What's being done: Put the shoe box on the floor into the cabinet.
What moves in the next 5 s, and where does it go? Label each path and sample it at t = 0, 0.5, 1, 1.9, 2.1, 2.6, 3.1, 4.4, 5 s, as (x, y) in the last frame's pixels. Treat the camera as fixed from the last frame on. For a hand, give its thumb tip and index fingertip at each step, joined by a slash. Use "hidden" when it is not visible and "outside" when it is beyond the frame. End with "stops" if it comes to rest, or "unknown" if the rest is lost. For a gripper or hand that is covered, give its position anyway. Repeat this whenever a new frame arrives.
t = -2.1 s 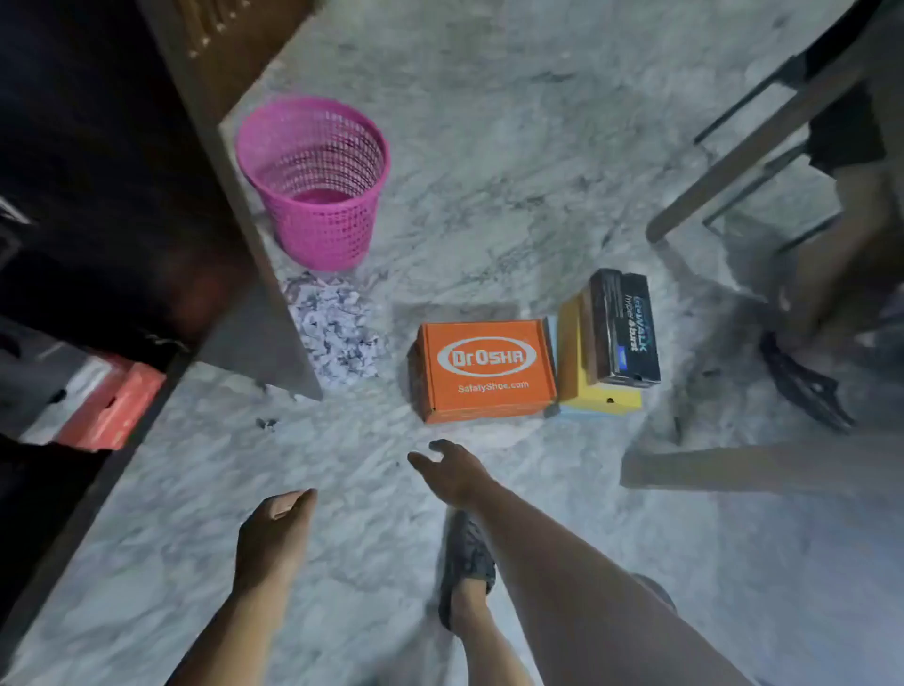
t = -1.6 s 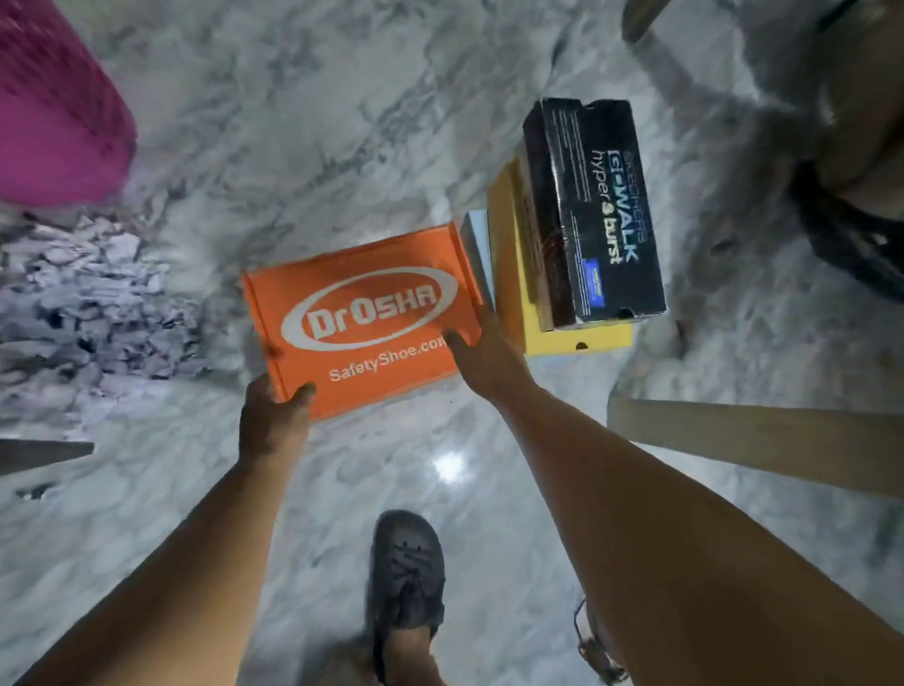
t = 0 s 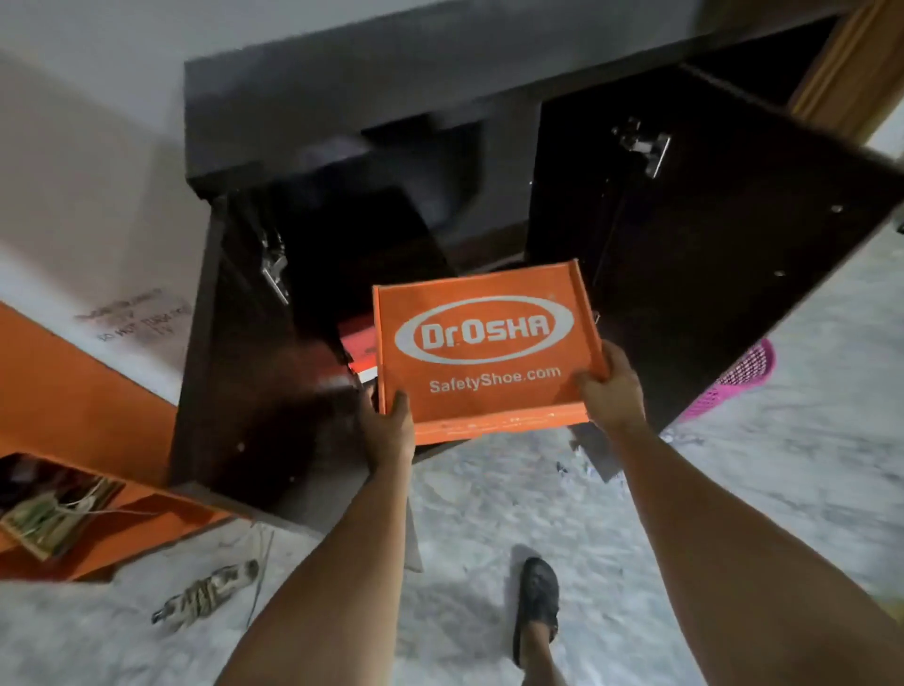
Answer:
orange Dr. Osha shoe box: (487, 351) (401, 265) (393, 255) hidden hidden hidden hidden (385, 261) (385, 261)
black Skechers shoe box: outside outside outside outside outside outside (740, 580) (513, 280) hidden
left hand: (405, 391)/(389, 385) (362, 307)/(329, 300) (367, 279)/(328, 276) (833, 583)/(826, 579) (901, 646)/(887, 639) outside (720, 597)/(692, 566) (515, 309)/(492, 300) (606, 459)/(604, 462)
right hand: (582, 376)/(593, 343) (463, 266)/(475, 244) (450, 262)/(461, 252) outside outside outside (760, 615)/(781, 600) (532, 305)/(545, 294) (648, 430)/(648, 435)

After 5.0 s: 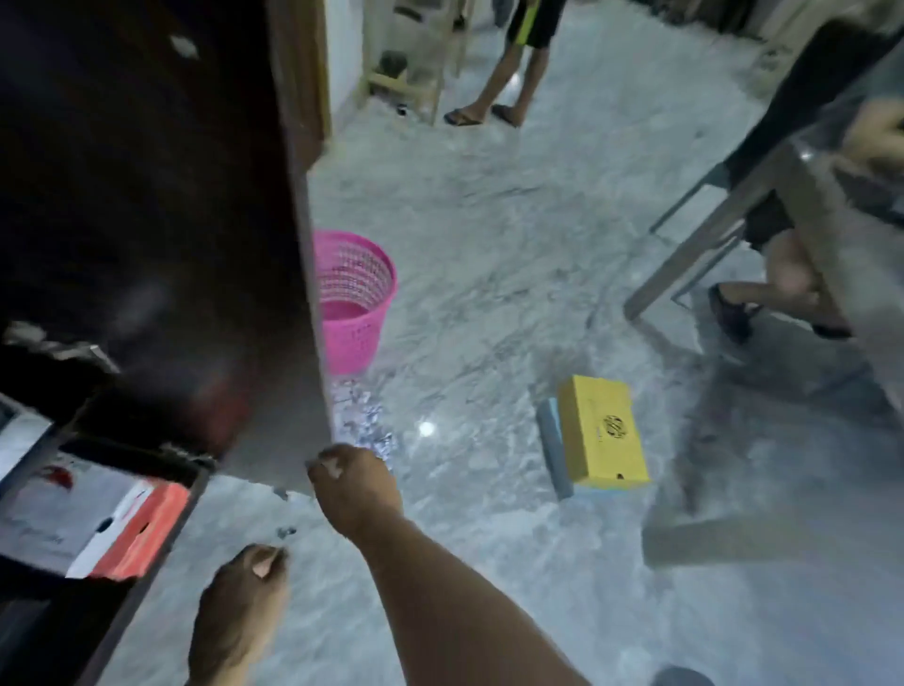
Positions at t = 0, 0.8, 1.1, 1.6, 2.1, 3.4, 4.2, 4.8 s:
yellow Lace Lynelle shoe box: (603, 431) (603, 431) (569, 437) (508, 485) (209, 629) outside stops
left hand: (289, 555)/(289, 564) (606, 440)/(586, 436) (593, 450)/(582, 442) (531, 521)/(510, 499) outside outside (560, 427)/(554, 456) (554, 472)/(540, 468)
right hand: (309, 465)/(320, 463) (650, 440)/(659, 442) (623, 461)/(636, 455) (577, 513)/(586, 486) outside/(293, 641) outside/(8, 370) (618, 455)/(625, 461) (590, 487)/(596, 480)

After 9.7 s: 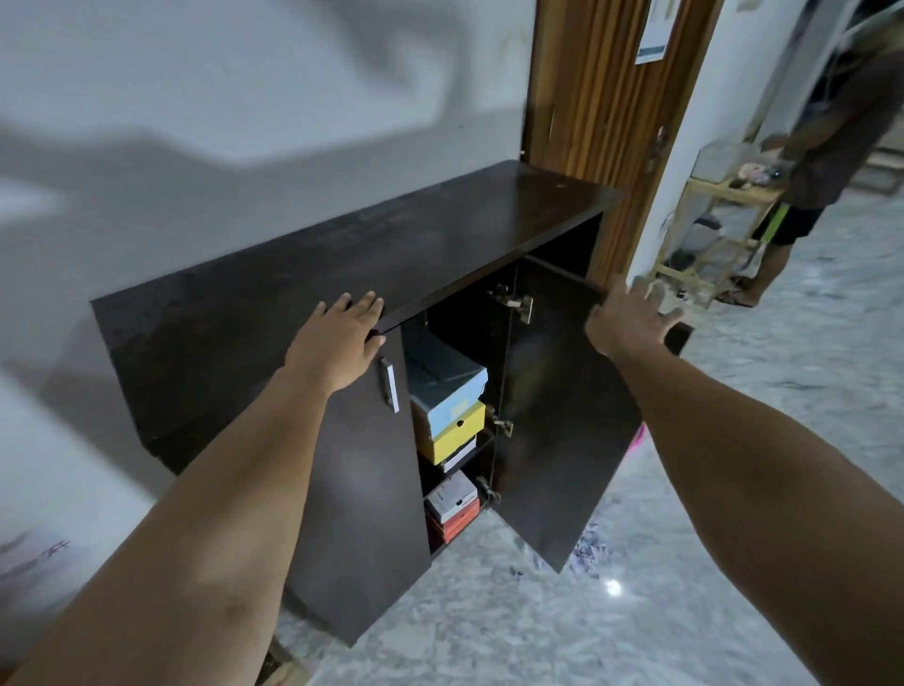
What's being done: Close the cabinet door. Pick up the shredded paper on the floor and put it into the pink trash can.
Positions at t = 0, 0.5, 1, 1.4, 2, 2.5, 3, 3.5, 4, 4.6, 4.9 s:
dark brown cabinet door: (576, 403) (533, 421) (459, 401) (449, 406) (449, 406) (449, 406) hidden hidden hidden hidden hidden
handful of shredded paper: hidden hidden hidden hidden hidden hidden (563, 518) (582, 505) (617, 403) (582, 457) (582, 457)
left hand: (379, 336)/(377, 298) (390, 318)/(391, 289) (391, 317)/(390, 290) (398, 309)/(389, 289) (585, 437)/(586, 424) (558, 530)/(565, 512) (551, 519)/(561, 507) (568, 501)/(567, 497) (595, 414)/(593, 402) (554, 499)/(551, 476) (557, 505)/(549, 474)
right hand: (600, 310)/(623, 288) (570, 362)/(568, 370) (427, 344)/(426, 359) (441, 354)/(445, 355) (652, 465)/(665, 461) (598, 530)/(600, 525) (567, 534)/(576, 515) (604, 513)/(602, 518) (620, 410)/(618, 409) (609, 499)/(611, 493) (568, 507)/(589, 496)

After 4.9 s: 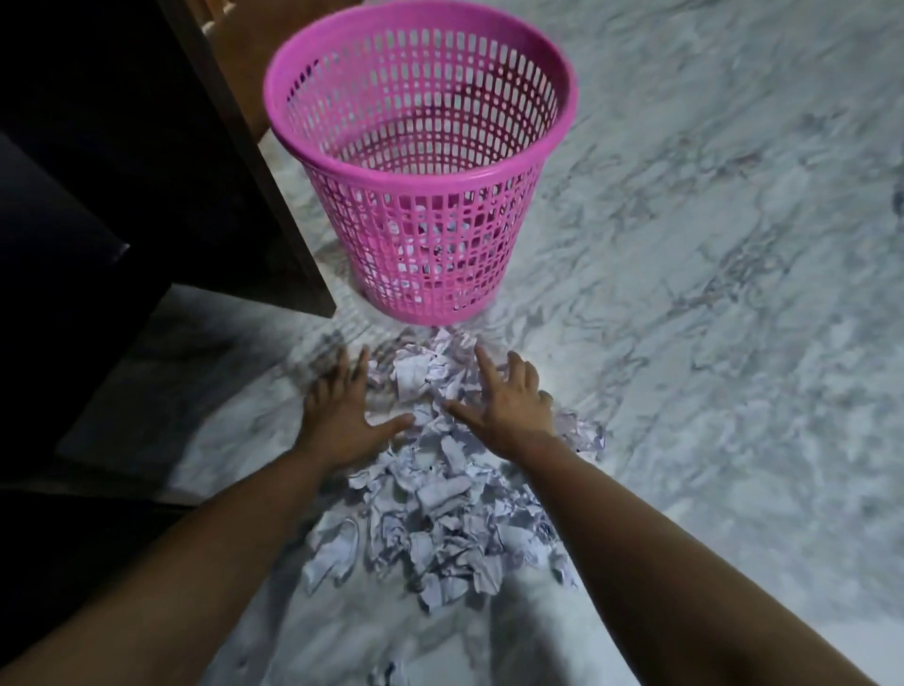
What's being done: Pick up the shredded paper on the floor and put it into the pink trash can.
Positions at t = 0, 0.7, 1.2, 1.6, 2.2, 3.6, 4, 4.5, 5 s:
handful of shredded paper: (428, 382) (460, 395) (472, 95) (442, 147) hidden hidden hidden hidden hidden
handful of shredded paper: hidden hidden hidden (466, 500) (466, 500) outside hidden hidden hidden
handful of shredded paper: hidden hidden hidden hidden hidden hidden (493, 455) (493, 455) (457, 457)
left hand: (415, 415)/(364, 344) (426, 408)/(429, 386) (379, 122)/(386, 139) (444, 114)/(432, 96) (401, 628)/(363, 476) outside (429, 80)/(417, 32) (370, 580)/(357, 444) (449, 485)/(454, 415)
right hand: (445, 402)/(482, 345) (496, 393)/(500, 388) (538, 96)/(549, 81) (498, 37)/(496, 21) (539, 563)/(609, 464) outside (560, 22)/outside (509, 454)/(562, 377) (454, 466)/(463, 427)

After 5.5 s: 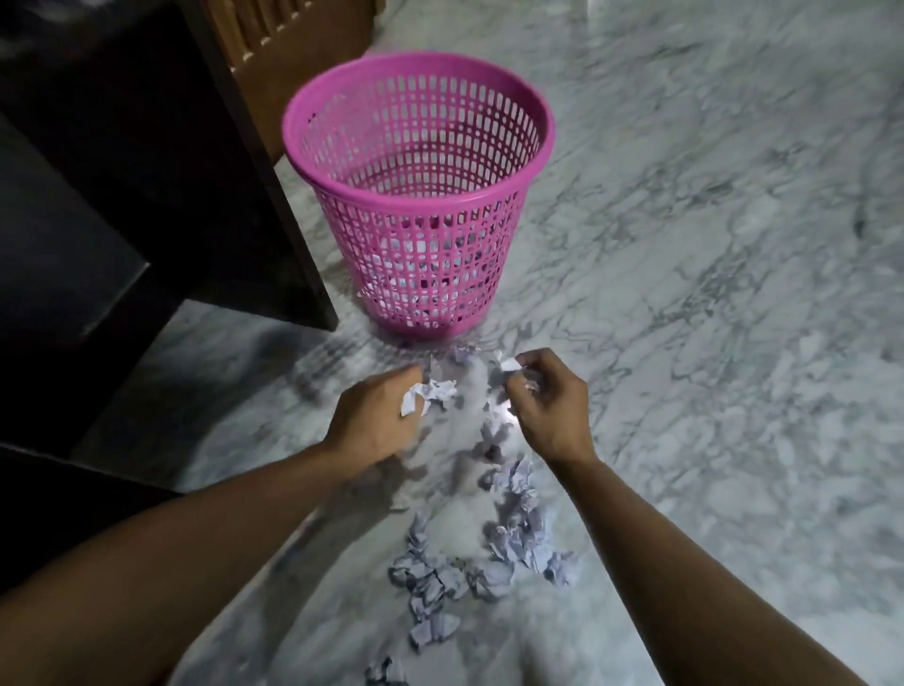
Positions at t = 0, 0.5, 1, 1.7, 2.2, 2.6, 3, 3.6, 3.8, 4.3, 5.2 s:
handful of shredded paper: (463, 392) (429, 32) hidden hidden hidden hidden hidden hidden hidden hidden hidden
handful of shredded paper: (480, 566) (480, 566) (480, 566) (459, 532) (497, 434) (491, 9) hidden hidden hidden hidden hidden
left hand: (419, 399)/(411, 394) (398, 65)/(397, 64) (449, 239)/(443, 191) (451, 565)/(451, 498) (461, 449)/(451, 440) (439, 33)/outside (446, 135)/(442, 94) (430, 564)/(434, 457) (470, 490)/(460, 423) (467, 445)/(453, 435) (430, 153)/(426, 138)
right hand: (512, 375)/(512, 373) (443, 34)/(455, 12) (539, 310)/(521, 298) (472, 546)/(479, 514) (530, 415)/(541, 429) (532, 22)/(526, 40) (529, 79)/(535, 73) (492, 528)/(543, 435) (469, 476)/(492, 407) (506, 453)/(518, 452) (488, 92)/(490, 59)

